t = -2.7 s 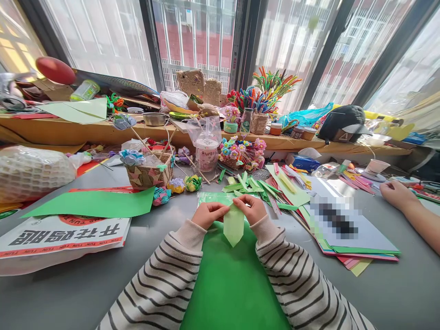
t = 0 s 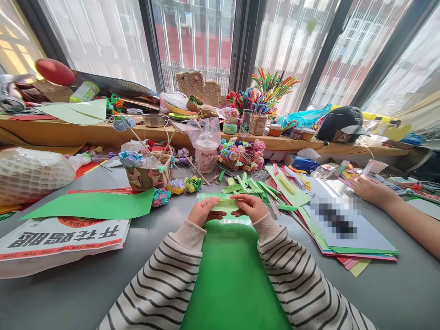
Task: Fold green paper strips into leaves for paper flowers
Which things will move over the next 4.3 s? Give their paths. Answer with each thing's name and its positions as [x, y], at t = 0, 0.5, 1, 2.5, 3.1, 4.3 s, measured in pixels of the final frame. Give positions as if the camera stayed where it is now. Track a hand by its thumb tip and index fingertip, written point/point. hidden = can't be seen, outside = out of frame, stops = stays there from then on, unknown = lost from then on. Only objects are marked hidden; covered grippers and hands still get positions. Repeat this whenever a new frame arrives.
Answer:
light green paper piece folded into a leaf: [226, 206] [227, 206] [228, 207] [228, 206] [230, 208] [233, 221]
left hand: [221, 199]/[223, 201] [224, 205]/[225, 200] [224, 203]/[224, 201] [225, 203]/[222, 202] [231, 211]/[227, 214] [228, 207]/[229, 211]
right hand: [236, 202]/[231, 199] [236, 199]/[234, 201] [237, 198]/[234, 203] [236, 201]/[235, 205] [236, 200]/[237, 204] [231, 204]/[231, 208]

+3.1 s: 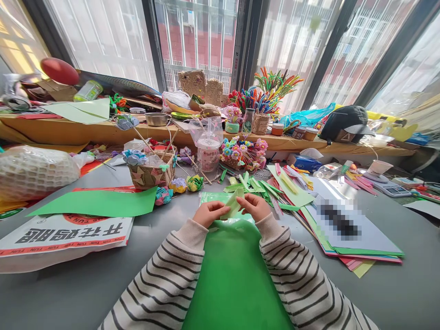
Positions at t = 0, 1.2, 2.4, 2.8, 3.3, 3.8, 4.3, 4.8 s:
light green paper piece folded into a leaf: [232, 207] [235, 220] [235, 222] [235, 223] [234, 222] [236, 222] [234, 222] [235, 227]
right hand: [238, 199]/[238, 204] [233, 203]/[233, 208] [233, 204]/[232, 208] [232, 204]/[231, 208] [232, 205]/[232, 208] [232, 204]/[233, 208] [232, 204]/[233, 207] [228, 209]/[233, 211]

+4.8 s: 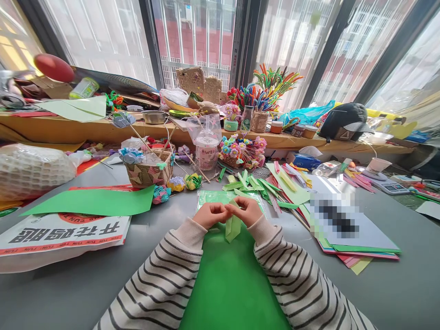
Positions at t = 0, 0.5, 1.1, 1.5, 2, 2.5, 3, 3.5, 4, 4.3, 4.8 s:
light green paper piece folded into a leaf: [233, 225] [234, 225] [232, 221] [236, 210] [232, 221] [221, 196] [224, 199] [226, 200] stops
left hand: [233, 214]/[224, 218] [233, 214]/[226, 217] [235, 216]/[227, 220] [233, 211]/[228, 218] [237, 217]/[228, 223] [222, 199]/[222, 198] [223, 199]/[220, 199] [225, 200]/[221, 199] stops
right hand: [226, 207]/[231, 210] [229, 204]/[233, 209] [230, 202]/[235, 209] [240, 192]/[240, 200] [232, 199]/[232, 209] [227, 209]/[225, 205] [235, 200]/[232, 199] [234, 202]/[231, 196] [236, 201]/[230, 200] [233, 201]/[230, 197] [234, 199]/[233, 201]

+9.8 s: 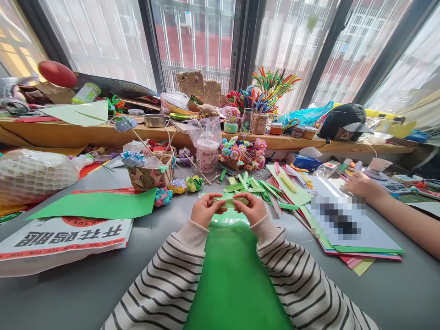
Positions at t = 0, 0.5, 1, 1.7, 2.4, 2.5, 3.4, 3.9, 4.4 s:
left hand: [227, 202]/[222, 198] [226, 202]/[223, 203] [228, 203]/[224, 201] [228, 203]/[226, 208] [227, 202]/[225, 205] [227, 202]/[225, 204] [227, 202]/[227, 200] [224, 201]/[223, 200] [220, 197]/[216, 197]
right hand: [234, 202]/[234, 199] [233, 203]/[233, 200] [233, 202]/[235, 201] [230, 207]/[230, 204] [231, 204]/[232, 206] [232, 205]/[231, 205] [229, 208]/[230, 209] [232, 208]/[231, 207] [233, 206]/[232, 205]

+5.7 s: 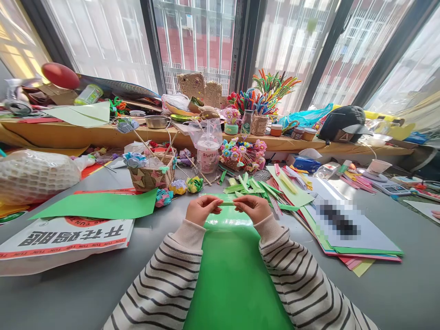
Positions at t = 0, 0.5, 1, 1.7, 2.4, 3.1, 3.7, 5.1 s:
light green paper piece folded into a leaf: [227, 204] [228, 204] [227, 204] [226, 203] [224, 203] [218, 201] [203, 194] [215, 207]
left hand: [224, 201]/[221, 201] [223, 202]/[221, 201] [227, 204]/[224, 200] [222, 199]/[224, 199] [220, 199]/[218, 189] [218, 198]/[206, 184] [205, 191]/[194, 184] [220, 199]/[217, 195]
right hand: [235, 204]/[233, 202] [235, 204]/[234, 200] [233, 205]/[231, 205] [232, 206]/[231, 206] [234, 206]/[232, 206] [232, 206]/[233, 200] [236, 200]/[237, 204] [245, 203]/[246, 197]

